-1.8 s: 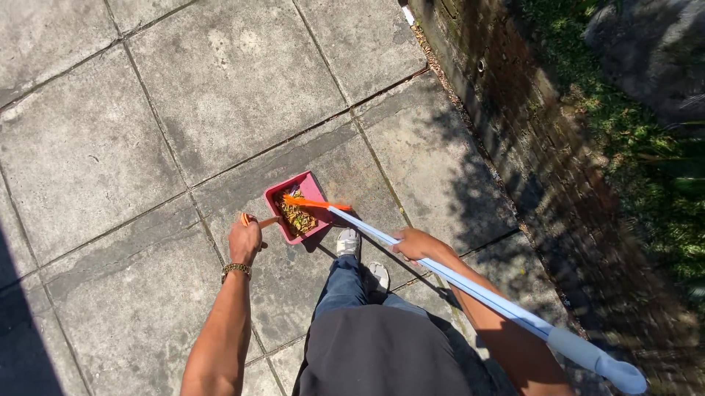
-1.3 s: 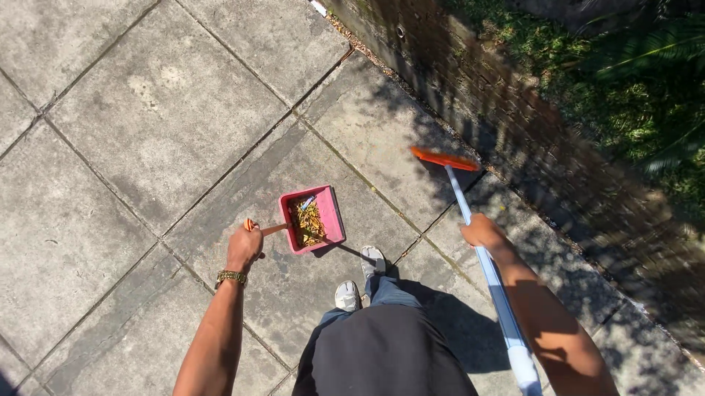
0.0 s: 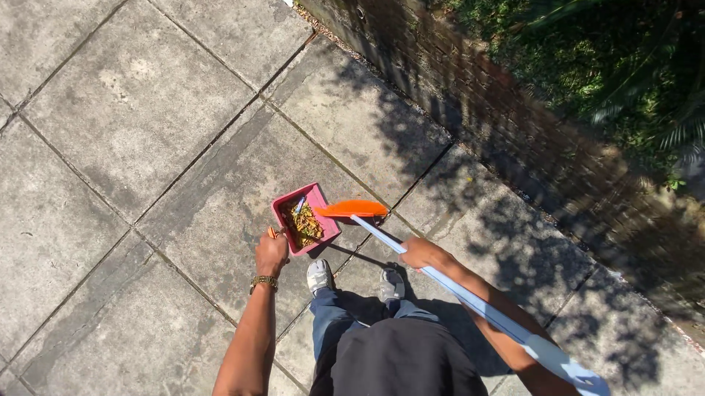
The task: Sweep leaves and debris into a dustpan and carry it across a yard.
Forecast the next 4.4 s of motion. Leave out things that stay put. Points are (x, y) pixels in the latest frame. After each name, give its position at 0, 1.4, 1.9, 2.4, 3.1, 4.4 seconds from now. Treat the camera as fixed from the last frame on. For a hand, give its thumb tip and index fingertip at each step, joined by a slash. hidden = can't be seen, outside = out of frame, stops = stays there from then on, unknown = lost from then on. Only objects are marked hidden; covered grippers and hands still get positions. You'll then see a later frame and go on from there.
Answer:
pink dustpan with long orange handle: (305, 220) (325, 315) (308, 318) (312, 321) (294, 347) (272, 383)
orange broom with light blue handle: (404, 252) (448, 282) (433, 251) (475, 228) (429, 296) (419, 300)
left hand: (281, 232)/(280, 239) (265, 353)/(269, 359) (272, 359)/(274, 362) (255, 373)/(257, 377) outside outside
right hand: (408, 258)/(410, 255) (452, 292)/(458, 294) (430, 258)/(440, 259) (479, 236)/(487, 237) (437, 307)/(427, 297) (425, 312)/(432, 308)

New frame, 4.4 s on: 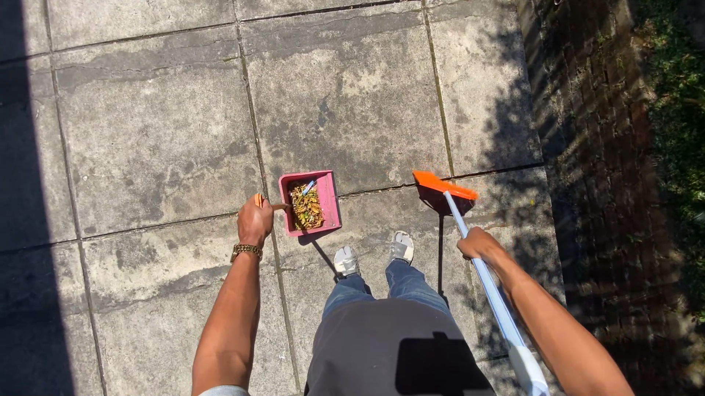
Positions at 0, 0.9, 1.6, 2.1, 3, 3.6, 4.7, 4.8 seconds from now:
pink dustpan with long orange handle: (310, 204) (276, 221) (278, 258) (238, 325) (162, 330) (144, 267) (86, 241) (82, 242)
orange broom with light blue handle: (467, 235) (438, 231) (418, 302) (431, 333) (325, 309) (309, 271) (179, 294) (180, 288)
left hand: (265, 201)/(264, 208) (228, 222)/(230, 228) (192, 283)/(196, 285) (150, 346)/(159, 344) (75, 362)/(90, 356) (82, 288)/(90, 287) (27, 244)/(38, 245) (22, 244)/(34, 245)
right hand: (468, 246)/(471, 250) (437, 246)/(439, 244) (414, 313)/(420, 310) (431, 338)/(433, 335) (321, 320)/(332, 320) (316, 284)/(318, 283) (178, 305)/(187, 299) (175, 300)/(185, 294)

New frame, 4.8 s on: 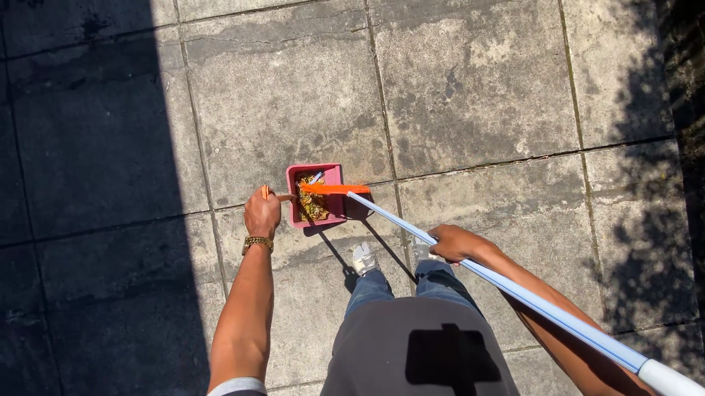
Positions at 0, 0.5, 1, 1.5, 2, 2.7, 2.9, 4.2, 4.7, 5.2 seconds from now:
pink dustpan with long orange handle: (315, 196) (302, 192) (297, 198) (272, 206) (267, 210) (271, 193) (267, 192) (210, 217) (202, 239) (162, 242)
orange broom with light blue handle: (427, 239) (462, 199) (415, 229) (451, 229) (387, 238) (422, 174) (416, 180) (366, 242) (335, 281) (306, 276)
left hand: (270, 195)/(272, 197) (243, 198)/(249, 203) (234, 204)/(237, 205) (205, 205)/(208, 204) (216, 219)/(219, 220) (217, 216)/(219, 218) (212, 209)/(213, 211) (140, 226)/(146, 225) (173, 240)/(165, 241) (81, 233)/(89, 236)
right hand: (432, 249)/(428, 245) (461, 208)/(464, 211) (413, 238)/(417, 238) (454, 236)/(456, 239) (387, 247)/(390, 243) (419, 180)/(425, 183) (415, 187)/(416, 184) (367, 250)/(374, 248) (331, 283)/(335, 290) (297, 283)/(308, 274)

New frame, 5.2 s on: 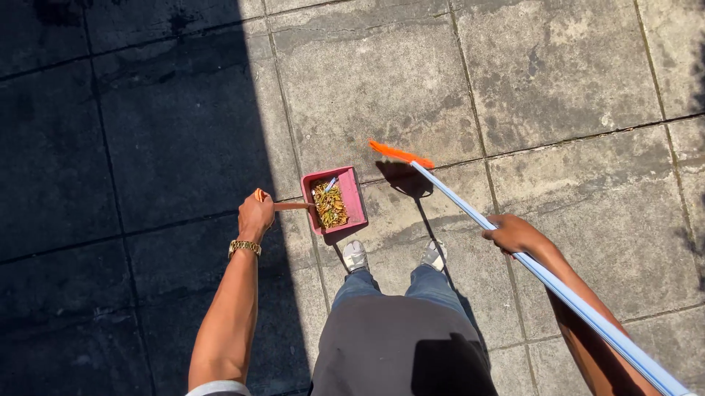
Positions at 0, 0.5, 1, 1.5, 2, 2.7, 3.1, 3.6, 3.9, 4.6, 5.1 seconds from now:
pink dustpan with long orange handle: (334, 201) (280, 210) (275, 208) (254, 207) (259, 203) (262, 199) (358, 173) (570, 154) (697, 167) outside outside
orange broom with light blue handle: (487, 225) (421, 238) (440, 219) (363, 238) (405, 215) (356, 230) (483, 223) (607, 280) (669, 316) outside outside
left hand: (266, 191)/(265, 197) (229, 208)/(231, 210) (192, 202)/(197, 207) (207, 208)/(214, 212) (214, 203)/(218, 206) (211, 199)/(221, 205) (311, 155)/(313, 169) (517, 128)/(510, 142) (634, 118)/(628, 127) outside outside
right hand: (482, 232)/(483, 225) (422, 244)/(423, 243) (442, 227)/(445, 227) (366, 242)/(369, 241) (406, 221)/(412, 224) (355, 238)/(360, 240) (482, 229)/(480, 236) (598, 281)/(598, 283) (657, 312)/(654, 313) outside outside

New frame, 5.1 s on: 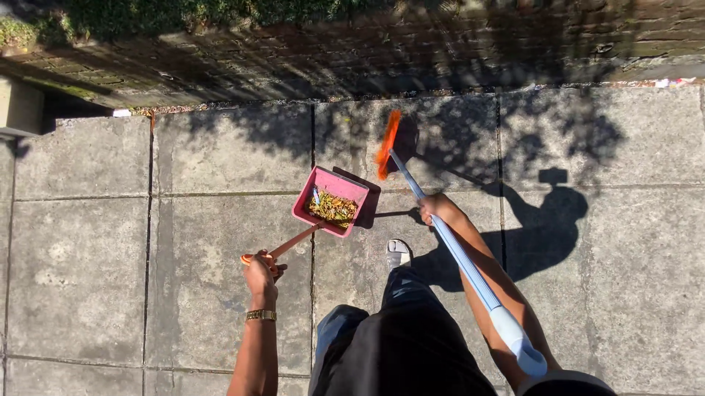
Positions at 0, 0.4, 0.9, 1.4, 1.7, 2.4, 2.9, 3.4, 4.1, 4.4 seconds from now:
pink dustpan with long orange handle: (331, 202) (301, 175) (289, 134) (277, 125) (284, 112) (310, 116) (300, 107) (301, 111) stops
orange broom with light blue handle: (426, 206) (422, 162) (393, 130) (437, 137) (439, 134) (417, 168) (412, 142) (414, 153) (386, 150) (393, 138)
left hand: (260, 255)/(267, 250) (245, 213)/(253, 213) (248, 147)/(253, 152) (236, 130)/(249, 141) (248, 112)/(255, 123) (285, 112)/(283, 117) (274, 99)/(277, 105) (272, 98)/(273, 104) (269, 97)/(275, 105) (254, 104)/(262, 115)
right hand: (420, 203)/(425, 209) (414, 168)/(420, 171) (397, 144)/(402, 140) (437, 148)/(444, 143) (440, 149)/(445, 147) (416, 177)/(420, 184) (406, 149)/(411, 153) (415, 150)/(416, 160) (384, 148)/(384, 153) (391, 140)/(393, 145)

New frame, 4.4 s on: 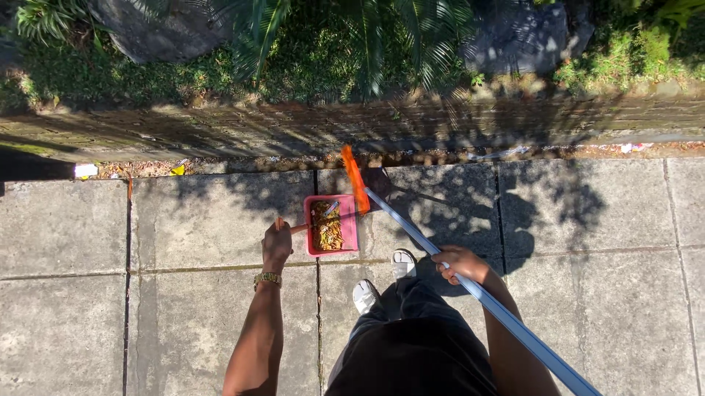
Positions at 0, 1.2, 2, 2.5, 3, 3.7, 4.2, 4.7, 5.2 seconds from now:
pink dustpan with long orange handle: (332, 225) (26, 192) outside outside outside outside outside outside outside
orange broom with light blue handle: (434, 252) (234, 186) (34, 156) outside outside outside outside outside outside
left hand: (284, 221)/(289, 227) (153, 305)/(142, 304) outside outside outside outside outside outside outside
right hand: (434, 257)/(433, 258) (235, 172)/(237, 192) (31, 151)/(37, 153) outside outside outside outside outside outside

